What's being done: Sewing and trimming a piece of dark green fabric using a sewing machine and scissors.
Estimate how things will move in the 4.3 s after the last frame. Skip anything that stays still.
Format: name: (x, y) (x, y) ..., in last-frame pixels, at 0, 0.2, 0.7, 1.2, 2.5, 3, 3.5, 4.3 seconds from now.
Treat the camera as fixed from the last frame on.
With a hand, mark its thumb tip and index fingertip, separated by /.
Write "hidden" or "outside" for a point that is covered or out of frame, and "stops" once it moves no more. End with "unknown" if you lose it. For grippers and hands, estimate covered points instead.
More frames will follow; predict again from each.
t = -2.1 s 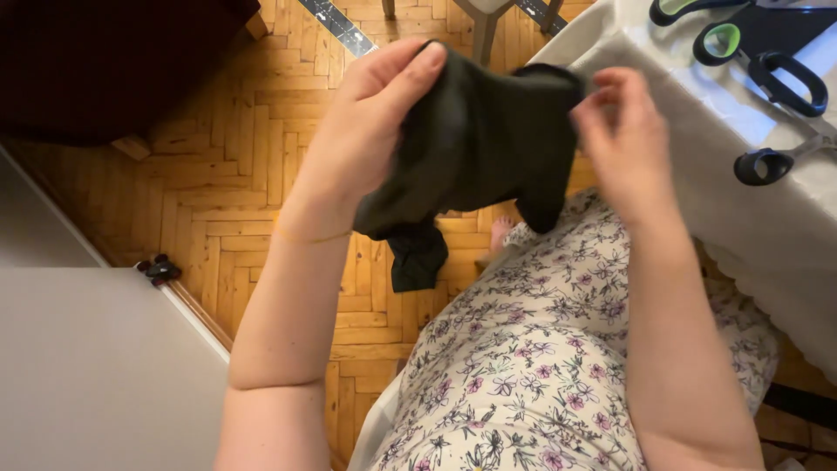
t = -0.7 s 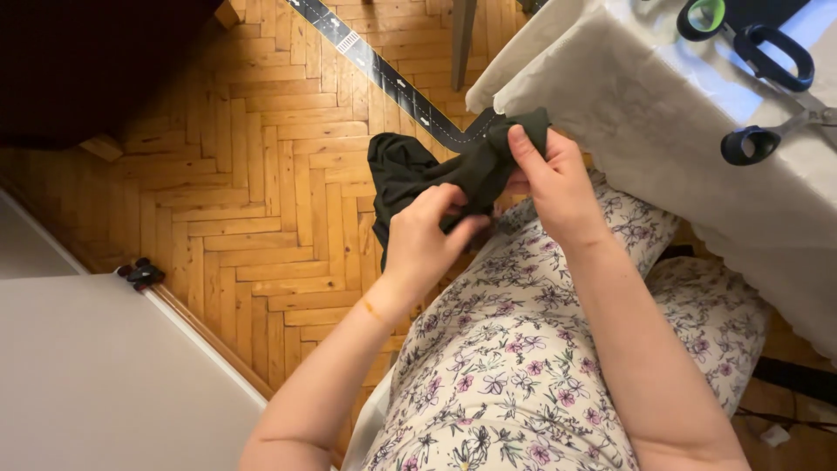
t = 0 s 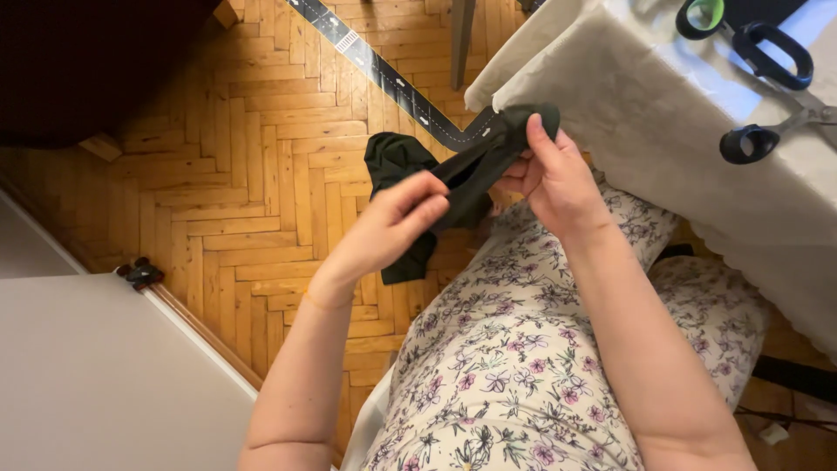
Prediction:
large dark green fabric garment: (458, 177) (451, 177) (462, 184) (433, 173) (819, 450) (635, 387) (643, 350) (641, 337)
black-handled steel scissors: (800, 118) (800, 118) (800, 118) (800, 118) (800, 118) (800, 118) (800, 118) outside
left hand: (439, 198)/(439, 199) (470, 235)/(484, 239) (448, 185)/(451, 174) (309, 125)/(315, 104) outside (675, 304)/(669, 286) (606, 269)/(596, 247) outside
right hand: (535, 121)/(504, 128) (535, 123)/(500, 121) (497, 159)/(499, 127) (589, 156)/(582, 133) outside outside (767, 379)/(812, 364) (784, 352)/(781, 341)

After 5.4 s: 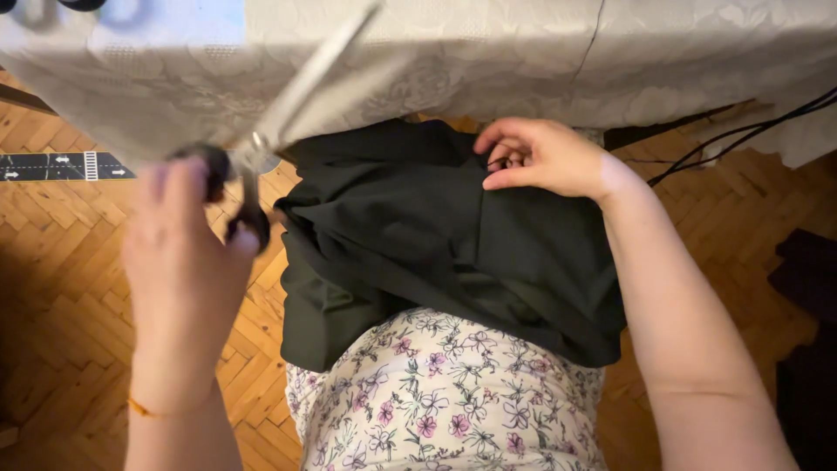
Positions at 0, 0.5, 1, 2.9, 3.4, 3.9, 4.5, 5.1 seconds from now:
large dark green fabric garment: (451, 235) (473, 249) (467, 253) (454, 243) stops
smaller dark green fabric panel: outside outside outside outside outside outside outside (785, 304)
black-handled steel scissors: (259, 147) (363, 224) (377, 205) outside outside outside outside outside
snippet of dark thread: hidden hidden (498, 141) hidden outside stops
left hand: (251, 210)/(216, 170) (333, 289)/(318, 249) (340, 261)/(336, 225) (273, 52)/outside outside (281, 46)/outside (474, 104)/(475, 91) (549, 177)/(601, 133)
right hand: (488, 186)/(481, 157) (497, 169)/(494, 158) (518, 147)/(509, 132) outside outside outside outside outside

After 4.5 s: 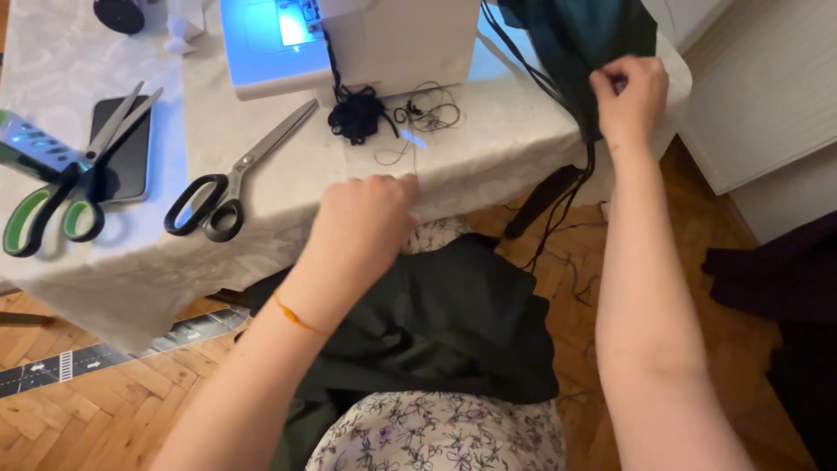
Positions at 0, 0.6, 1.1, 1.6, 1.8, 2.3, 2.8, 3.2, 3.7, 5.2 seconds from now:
large dark green fabric garment: (432, 327) (432, 327) (432, 327) (432, 327) (432, 327) (432, 327) (432, 327) (356, 275) (362, 281) (368, 288)
smaller dark green fabric panel: (582, 39) (578, 324) (407, 257) (436, 359) (402, 358) (392, 375) (399, 413) (403, 429) stops
left hand: (394, 211)/(392, 201) (454, 257)/(476, 220) (199, 302)/(209, 273) outside outside/(313, 443) (302, 351)/(282, 338) (310, 401)/(303, 396) (277, 321)/(262, 311) (302, 371)/(300, 363) (284, 317)/(263, 301)
right hand: (597, 76)/(610, 73) (710, 284)/(655, 274) (656, 193)/(596, 168) (704, 437)/(657, 407) (585, 368)/(560, 351) (378, 262)/(367, 240) (424, 314)/(435, 306) (391, 249)/(399, 230) (422, 258)/(416, 249) (397, 272)/(399, 263)

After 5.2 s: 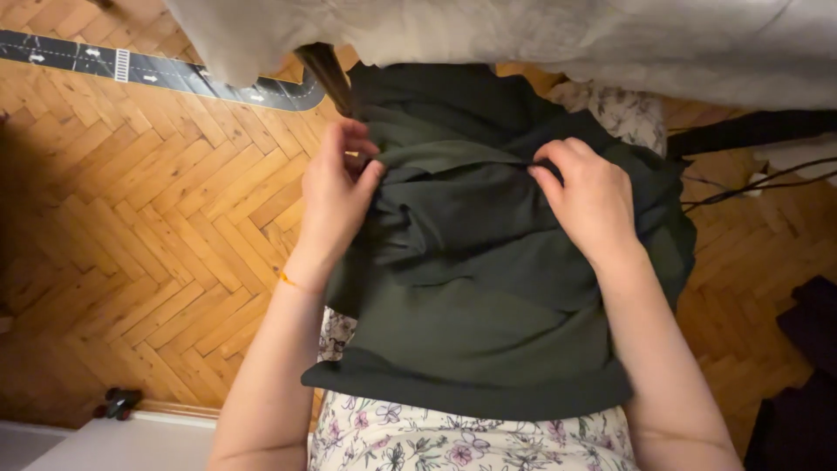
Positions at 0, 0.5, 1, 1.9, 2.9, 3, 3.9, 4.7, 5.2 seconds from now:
large dark green fabric garment: (477, 170) (460, 176) (443, 168) (465, 123) (451, 130) (445, 124) (458, 132) stops
smaller dark green fabric panel: (477, 347) (477, 347) (477, 347) (468, 289) (463, 287) (464, 287) (471, 306) stops
left hand: (376, 161)/(361, 130) (371, 138)/(372, 142) (363, 157)/(347, 143) (384, 173)/(383, 168) (401, 179)/(394, 165) (409, 188)/(404, 177) (446, 212)/(430, 205) (446, 214)/(434, 192) (445, 207)/(444, 200)
right hand: (532, 169)/(541, 159) (481, 161)/(485, 137) (490, 167)/(507, 145) (508, 227)/(497, 195) (443, 131)/(448, 119) (452, 151)/(450, 140) (479, 204)/(466, 194) (472, 219)/(464, 199) (465, 216)/(463, 189)

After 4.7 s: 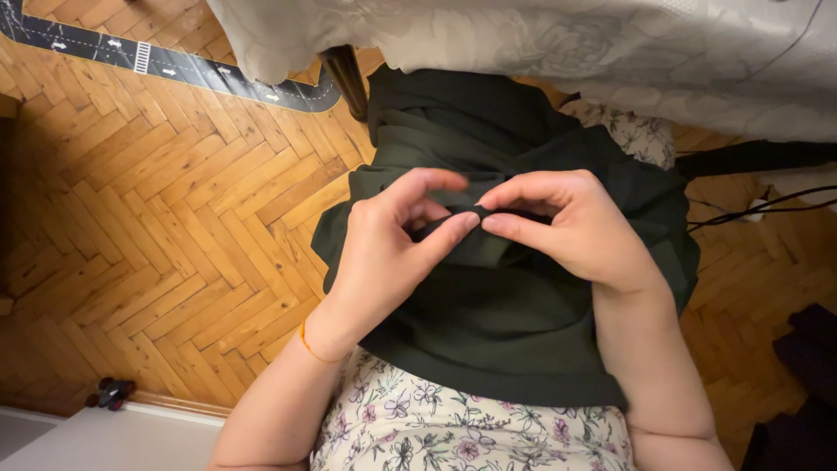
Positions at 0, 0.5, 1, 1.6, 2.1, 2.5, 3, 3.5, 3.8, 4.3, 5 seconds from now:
large dark green fabric garment: (484, 144) (482, 143) (482, 144) (484, 142) (483, 129) (474, 113) (537, 144) outside outside (644, 8) (653, 75)
smaller dark green fabric panel: (484, 314) (483, 313) (483, 314) (484, 313) (490, 296) (519, 263) (544, 118) outside outside outside outside
left hand: (470, 220)/(458, 199) (468, 214)/(467, 206) (466, 214)/(462, 208) (465, 215)/(460, 211) (476, 217)/(460, 187) (474, 210)/(461, 178) (395, 80)/(415, 44) unknown
right hand: (492, 227)/(484, 207) (485, 224)/(484, 197) (485, 228)/(486, 200) (485, 221)/(484, 199) (498, 194)/(501, 183) (532, 146)/(536, 136) (620, 31)/(629, 27) outside outside outside unknown

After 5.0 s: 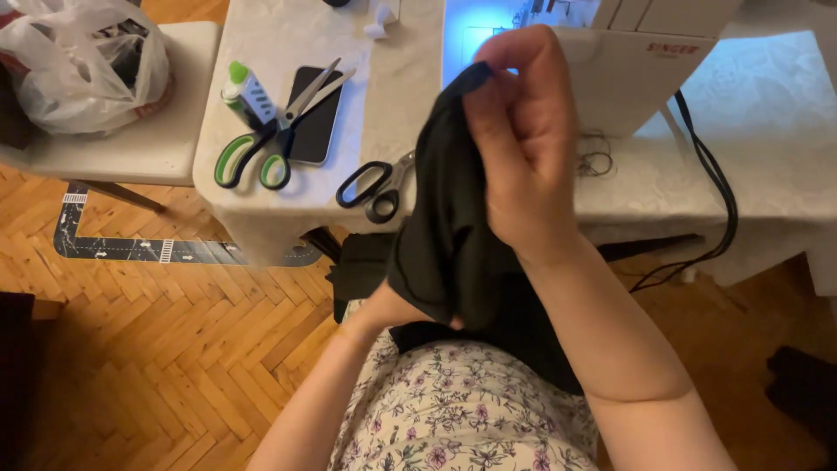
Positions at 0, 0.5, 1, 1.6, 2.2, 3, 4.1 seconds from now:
large dark green fabric garment: (458, 268) (464, 254) (345, 237) (383, 205) (343, 167) (337, 169) (335, 165)
smaller dark green fabric panel: (445, 209) (463, 186) (420, 83) (475, 225) (510, 233) (502, 248) (498, 244)
left hand: (457, 324)/(444, 226) (417, 257)/(410, 233) (298, 59)/(302, 16) (332, 132)/(363, 88) (512, 209)/(507, 179) (503, 217)/(502, 202) (499, 221)/(485, 212)
right hand: (469, 88)/(480, 83) (545, 66)/(548, 60) (631, 86)/(653, 80) (524, 194)/(526, 186) (528, 223)/(529, 208) (518, 249)/(523, 228) (513, 234)/(546, 200)

